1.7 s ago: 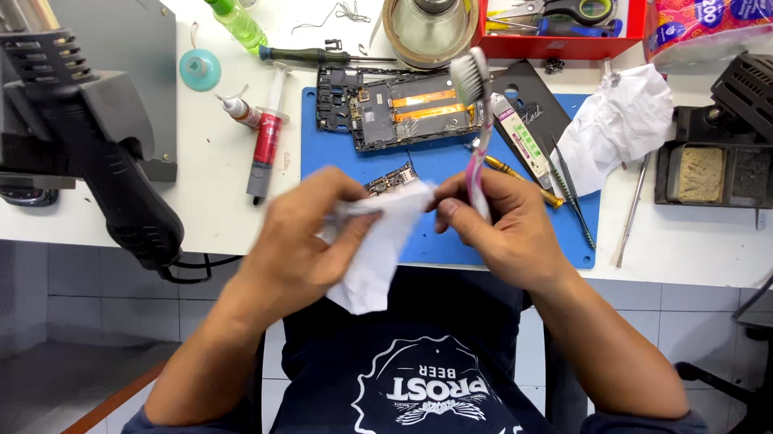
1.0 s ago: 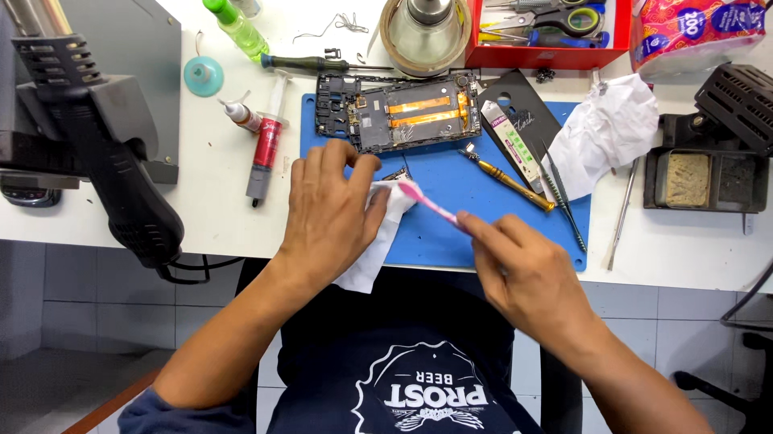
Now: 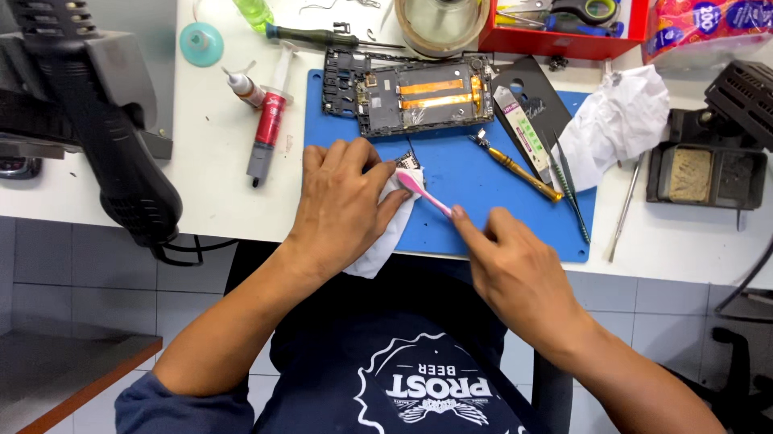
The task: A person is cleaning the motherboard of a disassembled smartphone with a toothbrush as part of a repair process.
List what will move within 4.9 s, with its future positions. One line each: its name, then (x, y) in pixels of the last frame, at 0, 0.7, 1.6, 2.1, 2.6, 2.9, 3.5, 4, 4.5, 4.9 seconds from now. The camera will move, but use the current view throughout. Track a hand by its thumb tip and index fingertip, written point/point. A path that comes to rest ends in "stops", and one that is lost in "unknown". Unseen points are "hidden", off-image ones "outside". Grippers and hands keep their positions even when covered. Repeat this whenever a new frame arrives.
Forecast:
pink and white toothbrush: (449, 213) (454, 197) (452, 217) (458, 219) (462, 217) (465, 192) (471, 202) (473, 194) (488, 183) (495, 184)
white tissue: (386, 227) (389, 224) (392, 228) (393, 228) (393, 227) (392, 223) (393, 223) (392, 222) (412, 228) (330, 152)
left hand: (404, 193)/(393, 169) (406, 194)/(391, 169) (402, 207)/(389, 174) (400, 205)/(387, 170) (402, 204)/(387, 167) (400, 204)/(383, 165) (402, 204)/(386, 171) (409, 195)/(387, 158) (399, 214)/(409, 218) (294, 129)/(292, 124)
right hand: (479, 240)/(453, 213) (481, 225)/(458, 203) (480, 241)/(456, 219) (487, 240)/(463, 222) (491, 242)/(467, 221) (487, 219)/(470, 199) (496, 227)/(475, 210) (489, 212)/(474, 196) (500, 212)/(491, 187) (507, 209)/(495, 185)

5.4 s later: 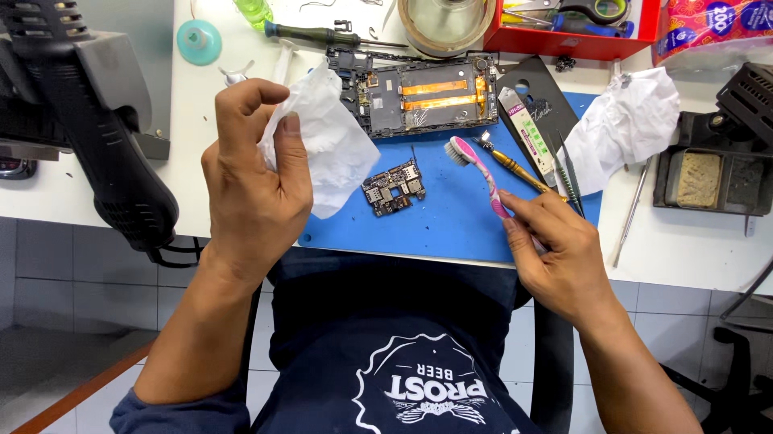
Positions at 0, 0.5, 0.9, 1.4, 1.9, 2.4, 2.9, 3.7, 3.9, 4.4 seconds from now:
pink and white toothbrush: (493, 190) (466, 218) (448, 190) (445, 215) (448, 214) (516, 170) (512, 171) (618, 84) (629, 101) (559, 120)
white tissue: (324, 142) (399, 195) (401, 195) (400, 199) (403, 200) (321, 119) (298, 118) (497, 146) (502, 170) (458, 157)
left hand: (291, 117)/(279, 98) (392, 195)/(372, 172) (390, 196)/(370, 182) (388, 199)/(373, 179) (388, 202)/(374, 175) (258, 110)/(244, 82) (297, 141)/(231, 55) (412, 197)/(412, 145) (433, 218)/(449, 192) (366, 180)/(361, 161)
right hand: (507, 221)/(499, 195) (488, 243)/(473, 215) (477, 219)/(455, 189) (483, 241)/(451, 219) (477, 236)/(450, 215) (524, 204)/(518, 182) (494, 209)/(502, 178) (552, 119)/(564, 116) (564, 154)/(571, 124) (545, 145)/(558, 116)

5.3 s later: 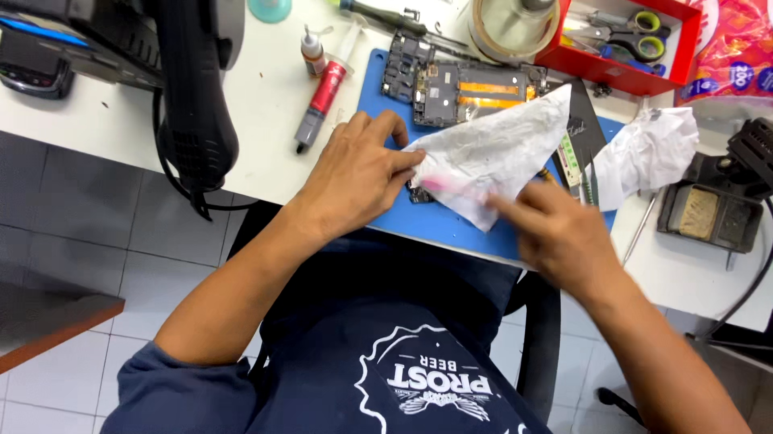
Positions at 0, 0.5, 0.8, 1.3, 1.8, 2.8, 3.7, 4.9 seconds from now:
pink and white toothbrush: (483, 199) (479, 206) (482, 197) (478, 203) (497, 200) (508, 122) (451, 131) (497, 220)
white tissue: (493, 154) (498, 158) (497, 155) (497, 154) (496, 156) (450, 80) (429, 192) (430, 147)
left hand: (409, 173)/(420, 164) (413, 180)/(422, 169) (412, 179)/(419, 166) (411, 178)/(417, 165) (413, 175)/(416, 165) (427, 98)/(425, 91) (385, 150)/(400, 128) (419, 167)/(430, 143)
right hand: (523, 220)/(492, 204) (516, 218)/(487, 211) (517, 215)/(486, 204) (509, 228)/(480, 209) (517, 218)/(498, 204) (457, 149)/(459, 134) (427, 186)/(412, 174) (525, 240)/(509, 216)

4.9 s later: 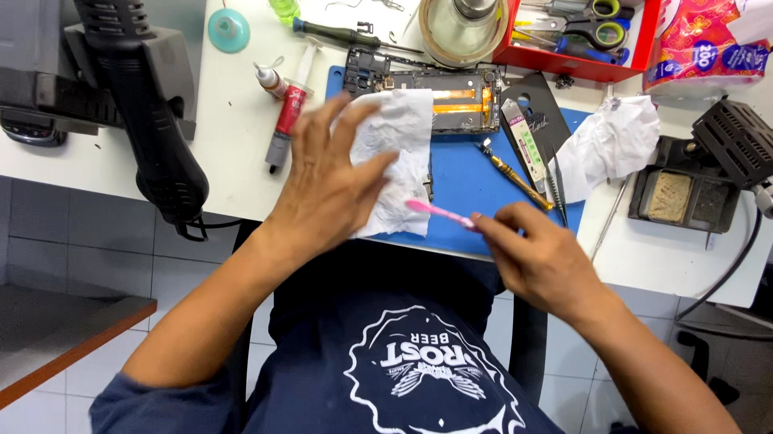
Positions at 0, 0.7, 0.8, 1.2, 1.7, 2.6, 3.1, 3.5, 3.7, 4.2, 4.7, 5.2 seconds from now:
pink and white toothbrush: (465, 222) (453, 221) (463, 203) (478, 193) (543, 165) (473, 219) (528, 182) (507, 189) (471, 204) (469, 197) (465, 198) (543, 160)
white tissue: (393, 159) (390, 162) (392, 159) (392, 163) (354, 140) (400, 170) (402, 154) (393, 137) (395, 141) (391, 141) (391, 139) (348, 88)
left hand: (385, 179)/(391, 156) (381, 201)/(383, 181) (381, 200)/(383, 181) (383, 201)/(387, 183) (316, 108)/(309, 100) (407, 207)/(412, 181) (395, 166)/(396, 168) (389, 163)/(385, 132) (407, 188)/(410, 167) (395, 190)/(401, 178) (394, 189)/(400, 175) (324, 92)/(333, 96)
right hand: (493, 239)/(474, 218) (497, 232)/(461, 222) (504, 216)/(470, 205) (499, 205)/(478, 195) (549, 191)/(545, 176) (505, 233)/(486, 225) (538, 201)/(531, 187) (517, 206)/(510, 191) (496, 214)/(482, 207) (508, 215)/(480, 201) (504, 220)/(478, 205) (539, 185)/(538, 169)

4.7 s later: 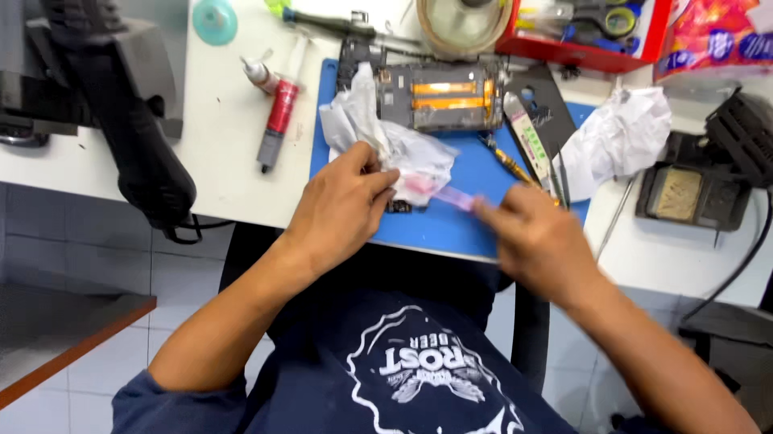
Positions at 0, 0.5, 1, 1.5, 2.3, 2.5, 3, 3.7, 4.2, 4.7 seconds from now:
pink and white toothbrush: (464, 201) (543, 162) (418, 185) (507, 207) (513, 185) (501, 179) (463, 162) (470, 156) (601, 124) (534, 115)
white tissue: (386, 141) (336, 91) (335, 101) (353, 120) (367, 124) (363, 121) (360, 126) (359, 136) (365, 129) (356, 110)
small smartphone motherboard: (400, 204) (400, 204) (400, 198) (426, 180) (426, 180) (426, 180) (426, 178) (421, 189) (515, 150) (462, 158)
left hand: (389, 192)/(396, 178) (313, 95)/(322, 100) (311, 111)/(323, 112) (334, 131)/(338, 132) (360, 141)/(362, 135) (353, 141)/(357, 126) (364, 150)/(357, 148) (360, 161)/(351, 166) (370, 147)/(352, 158) (455, 203)/(435, 138)
right hand: (504, 223)/(477, 208) (540, 187)/(539, 171) (419, 201)/(427, 186) (486, 213)/(493, 198) (524, 206)/(515, 185) (476, 207)/(491, 171) (438, 193)/(454, 171) (443, 197)/(448, 177) (543, 165)/(554, 155) (490, 157)/(496, 145)

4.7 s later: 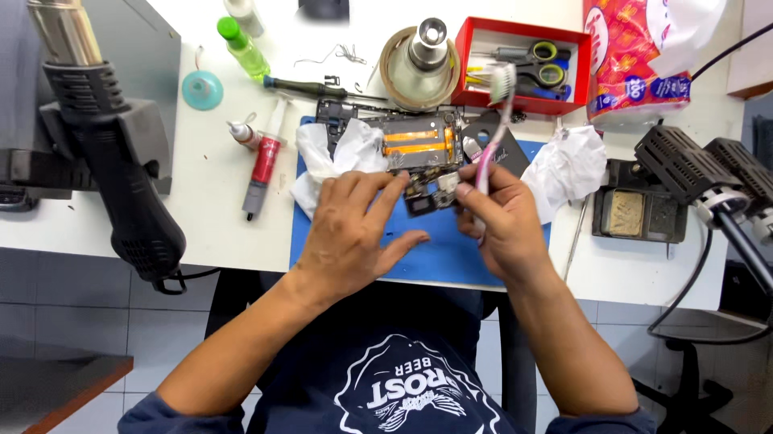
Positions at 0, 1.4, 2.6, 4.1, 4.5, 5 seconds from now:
pink and white toothbrush: (490, 149) (472, 88) (478, 87) (480, 247) (491, 236) (473, 248)
small smartphone motherboard: (432, 190) (401, 183) (405, 201) (414, 226) stops
left hand: (429, 232)/(406, 175) (396, 207)/(380, 169) (393, 225)/(385, 185) (392, 242)/(391, 214) stops
right hand: (457, 189)/(462, 177) (489, 117)/(482, 97) (490, 112)/(483, 94) (515, 263)/(492, 252) (533, 251)/(502, 239) (518, 265)/(482, 249)

